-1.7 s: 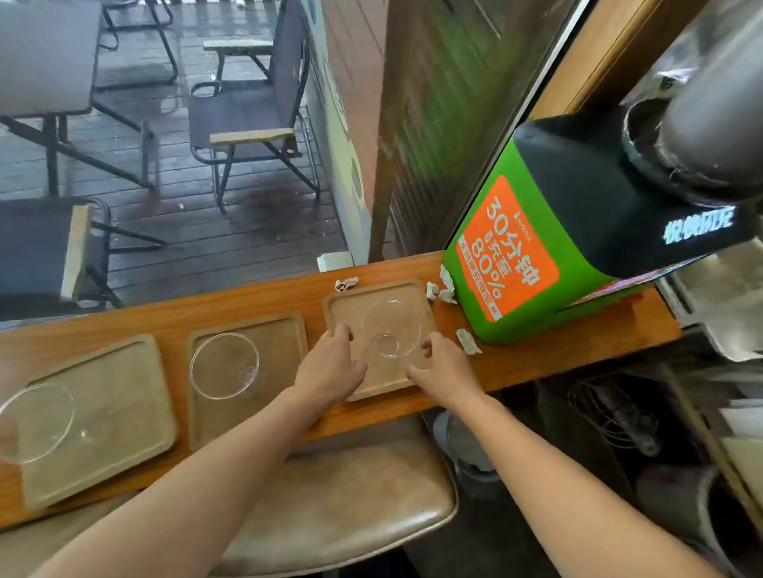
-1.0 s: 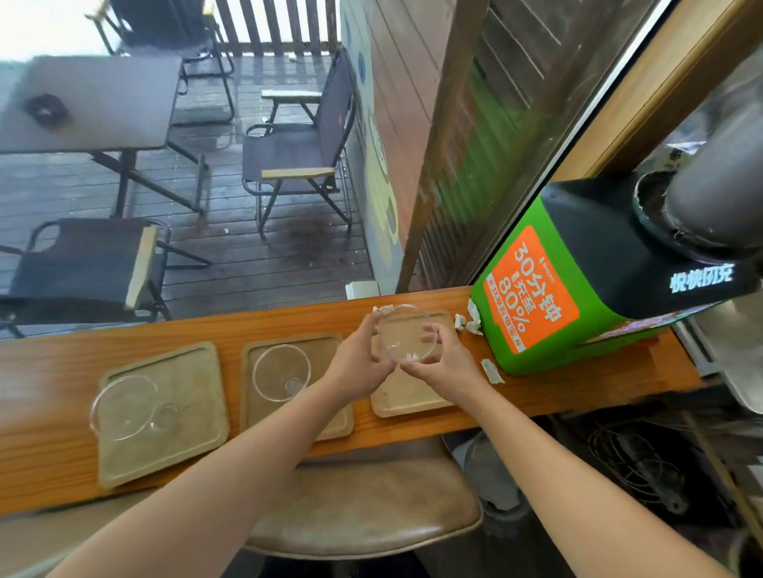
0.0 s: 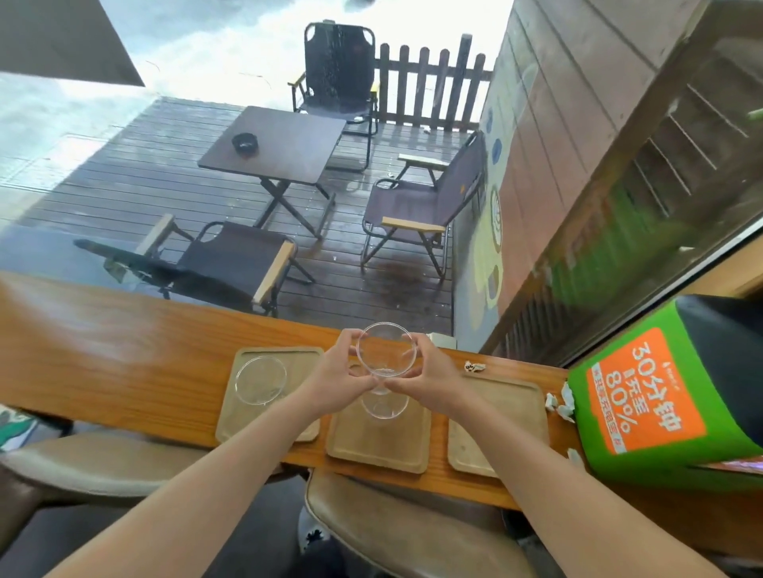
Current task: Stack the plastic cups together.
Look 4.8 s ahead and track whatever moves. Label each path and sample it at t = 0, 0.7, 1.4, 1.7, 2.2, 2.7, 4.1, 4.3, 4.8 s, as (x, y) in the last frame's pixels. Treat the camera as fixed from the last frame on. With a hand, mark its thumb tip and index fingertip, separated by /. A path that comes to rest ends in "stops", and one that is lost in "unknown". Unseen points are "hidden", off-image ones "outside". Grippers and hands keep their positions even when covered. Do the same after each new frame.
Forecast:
clear plastic cup: (386, 353) (385, 382) (385, 393) (385, 395) stops
clear plastic cup: (263, 383) (263, 383) (263, 383) (263, 383) (263, 383) (263, 383) (275, 378) (286, 365) (354, 321)
left hand: (383, 378)/(372, 336) (376, 404)/(372, 365) (377, 411)/(372, 371) (378, 414)/(369, 372) (365, 406)/(355, 368) (306, 423)/(302, 415) (262, 397)/(269, 356) (273, 383)/(281, 343) (344, 339)/(350, 299)
right hand: (373, 383)/(394, 338) (377, 407)/(393, 371) (379, 413)/(394, 376) (379, 417)/(393, 378) (400, 415)/(413, 367) (324, 384)/(326, 367) (267, 400)/(292, 367) (280, 388)/(303, 359) (341, 343)/(375, 318)

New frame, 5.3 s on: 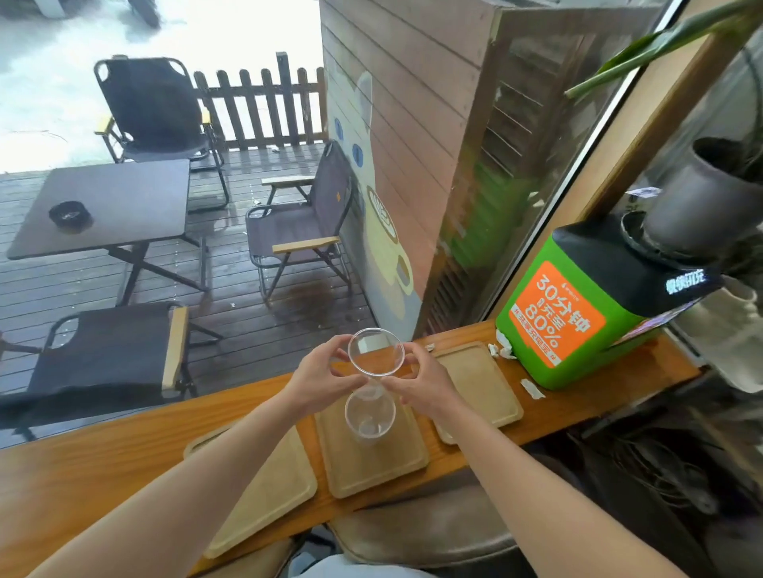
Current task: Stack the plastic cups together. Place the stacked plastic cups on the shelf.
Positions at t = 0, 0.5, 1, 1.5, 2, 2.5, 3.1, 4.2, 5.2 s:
clear plastic cup: (370, 414) (370, 414) (370, 414) (370, 414) (370, 414) (370, 414) (370, 415) (344, 379) outside
clear plastic cup: (370, 417) (370, 417) (370, 417) (370, 417) (370, 417) (370, 417) (370, 419) (345, 385) outside
clear plastic cup: (376, 358) (373, 364) (369, 390) (371, 403) (371, 412) (371, 412) (371, 412) (342, 374) outside
left hand: (374, 376)/(362, 338) (370, 386)/(359, 345) (366, 412)/(354, 370) (364, 423)/(350, 380) (367, 435)/(350, 392) (369, 437)/(354, 397) (362, 440)/(348, 402) (336, 397)/(332, 361) outside
right hand: (368, 377)/(390, 350) (372, 384)/(391, 351) (370, 412)/(383, 375) (375, 422)/(386, 385) (377, 430)/(385, 400) (375, 431)/(380, 398) (373, 434)/(384, 390) (335, 404)/(358, 364) outside

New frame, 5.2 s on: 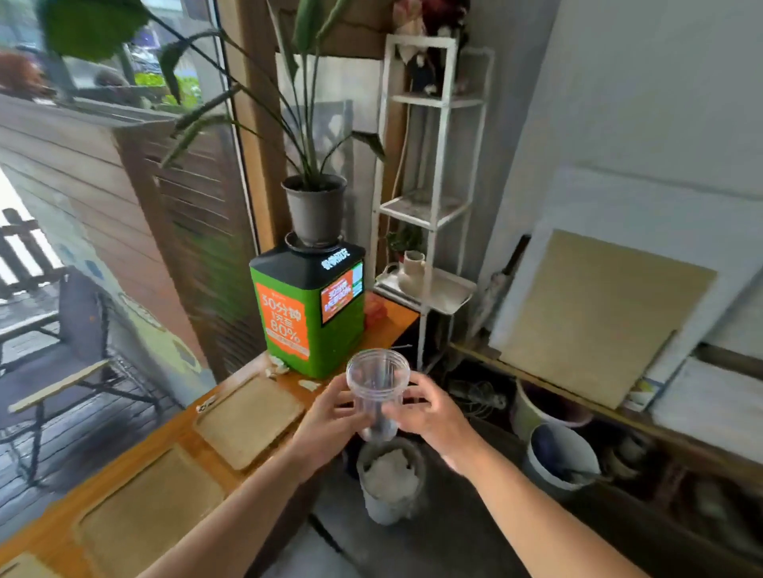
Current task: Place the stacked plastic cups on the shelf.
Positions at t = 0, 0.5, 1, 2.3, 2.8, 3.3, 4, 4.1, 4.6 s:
clear plastic cup: (378, 396) (503, 393) (496, 315) (473, 264) (454, 272) (449, 276) (447, 273) (447, 273) hidden
clear plastic cup: (378, 405) (502, 401) (494, 321) (473, 266) (454, 274) (449, 278) (447, 276) (447, 276) hidden
clear plastic cup: (378, 386) (506, 384) (498, 308) (473, 262) (454, 270) (449, 274) (446, 270) (446, 270) hidden
left hand: (378, 417)/(370, 375) (496, 408)/(493, 377) (492, 323)/(487, 306) (474, 271)/(458, 263) (457, 279)/(444, 270) (453, 283)/(439, 277) (457, 290)/(448, 290) (447, 300)/(440, 300) (382, 389)/(374, 389)
right hand: (381, 407)/(391, 376) (507, 395)/(516, 380) (499, 312)/(507, 307) (474, 272)/(478, 262) (455, 278)/(457, 269) (457, 284)/(458, 274) (460, 289)/(460, 290) (454, 298)/(454, 300) (398, 367)/(394, 366)

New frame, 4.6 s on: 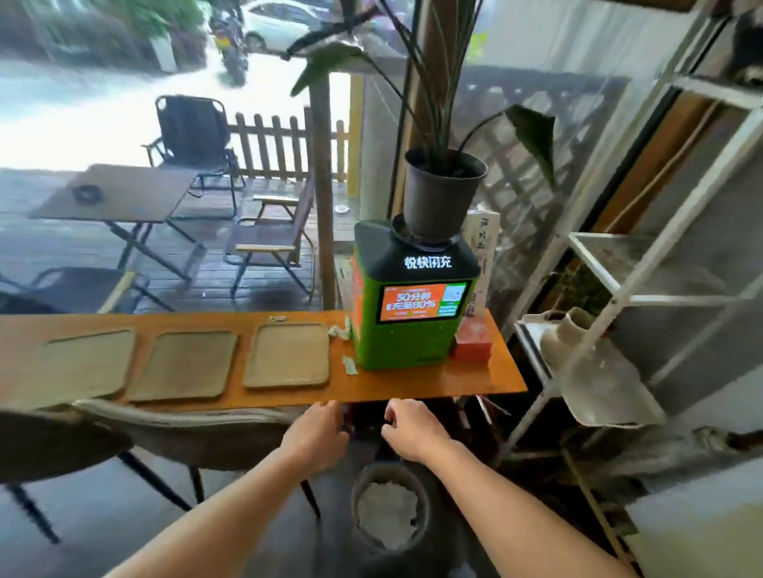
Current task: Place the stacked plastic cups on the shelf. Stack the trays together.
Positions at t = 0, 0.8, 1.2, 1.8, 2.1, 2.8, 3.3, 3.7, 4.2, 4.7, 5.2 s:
light square wooden tray: (288, 355) (288, 355) (288, 355) (288, 355) (285, 355) (246, 350) (192, 351) (185, 354) stops
left hand: (344, 428)/(342, 420) (245, 382)/(239, 383) (246, 348)/(241, 348) (260, 356)/(247, 351) (264, 358)/(243, 361) (225, 350)/(202, 350) (169, 352)/(145, 356) (157, 361)/(140, 365) (146, 365)/(138, 367) (143, 364)/(140, 367) (123, 361)/(121, 359)
right hand: (384, 422)/(387, 418) (289, 384)/(290, 383) (285, 351)/(290, 350) (308, 361)/(326, 346) (303, 355)/(333, 354) (273, 348)/(287, 353) (222, 350)/(238, 355) (209, 351)/(228, 354) (201, 354)/(231, 358) (205, 354)/(234, 353) (184, 348)/(207, 349)

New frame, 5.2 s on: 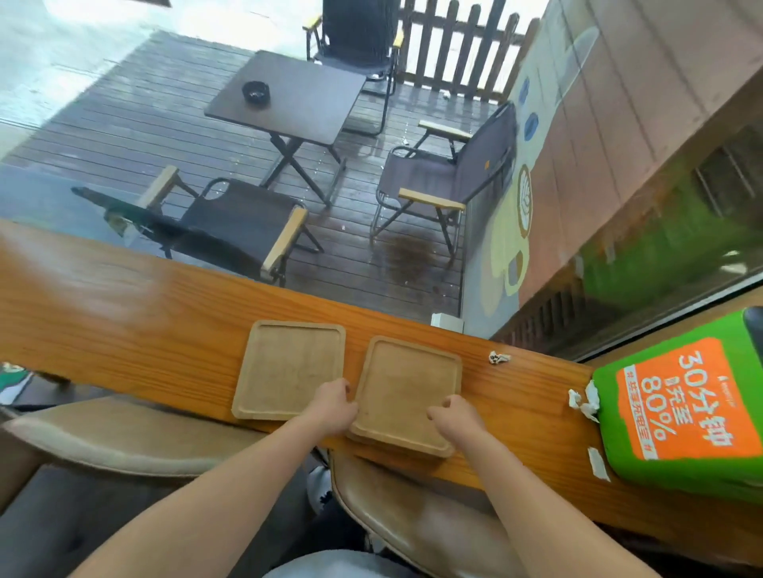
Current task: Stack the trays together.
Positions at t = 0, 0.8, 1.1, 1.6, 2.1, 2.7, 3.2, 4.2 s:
square wooden tray: (291, 369) (291, 369) (291, 369) (291, 369) (285, 371) (299, 366) (399, 387) (413, 390)
left hand: (359, 400)/(346, 383) (294, 424)/(286, 420) (256, 384)/(253, 384) (248, 361)/(240, 354) (254, 364)/(233, 361) (277, 337)/(258, 339) (372, 357)/(356, 357) (386, 380)/(363, 374)
right hand: (430, 407)/(443, 402) (351, 420)/(359, 422) (327, 388)/(329, 392) (317, 376)/(339, 359) (315, 368)/(353, 364) (332, 363)/(362, 365) (432, 384)/(455, 387) (443, 388)/(462, 389)

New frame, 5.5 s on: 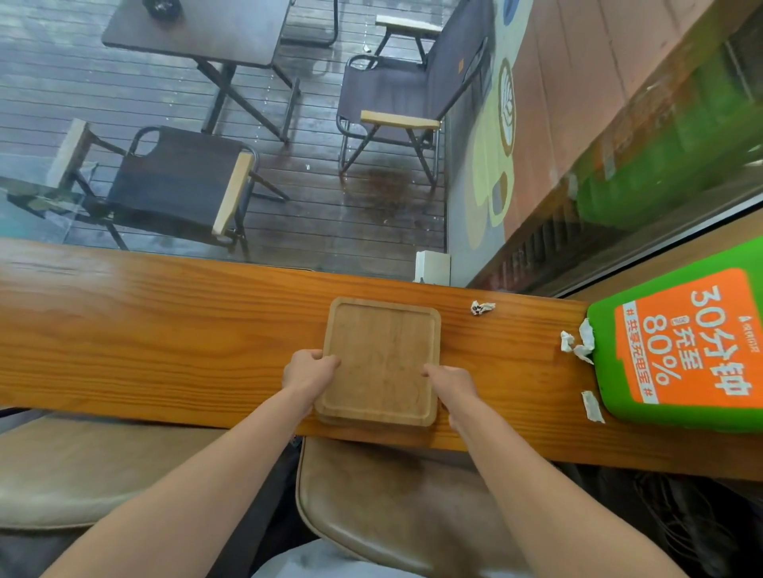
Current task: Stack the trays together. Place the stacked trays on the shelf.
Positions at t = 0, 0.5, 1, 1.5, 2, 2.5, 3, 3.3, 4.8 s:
light square wooden tray: (380, 366) (380, 372) (394, 379) (424, 352) (397, 435) outside outside outside outside
darker square wooden tray: (380, 371) (380, 376) (393, 383) (422, 357) (394, 439) outside outside outside outside
square wooden tray: (380, 361) (381, 366) (394, 371) (426, 343) (403, 427) outside outside outside outside
left hand: (335, 355)/(335, 358) (347, 342)/(327, 361) (371, 357)/(345, 355) (400, 331)/(361, 288) (375, 362)/(363, 358) (547, 569)/(506, 536) outside outside outside
right hand: (424, 366)/(428, 372) (408, 355)/(441, 374) (417, 363)/(442, 368) (456, 349)/(469, 338) (457, 433)/(467, 431) outside outside outside outside

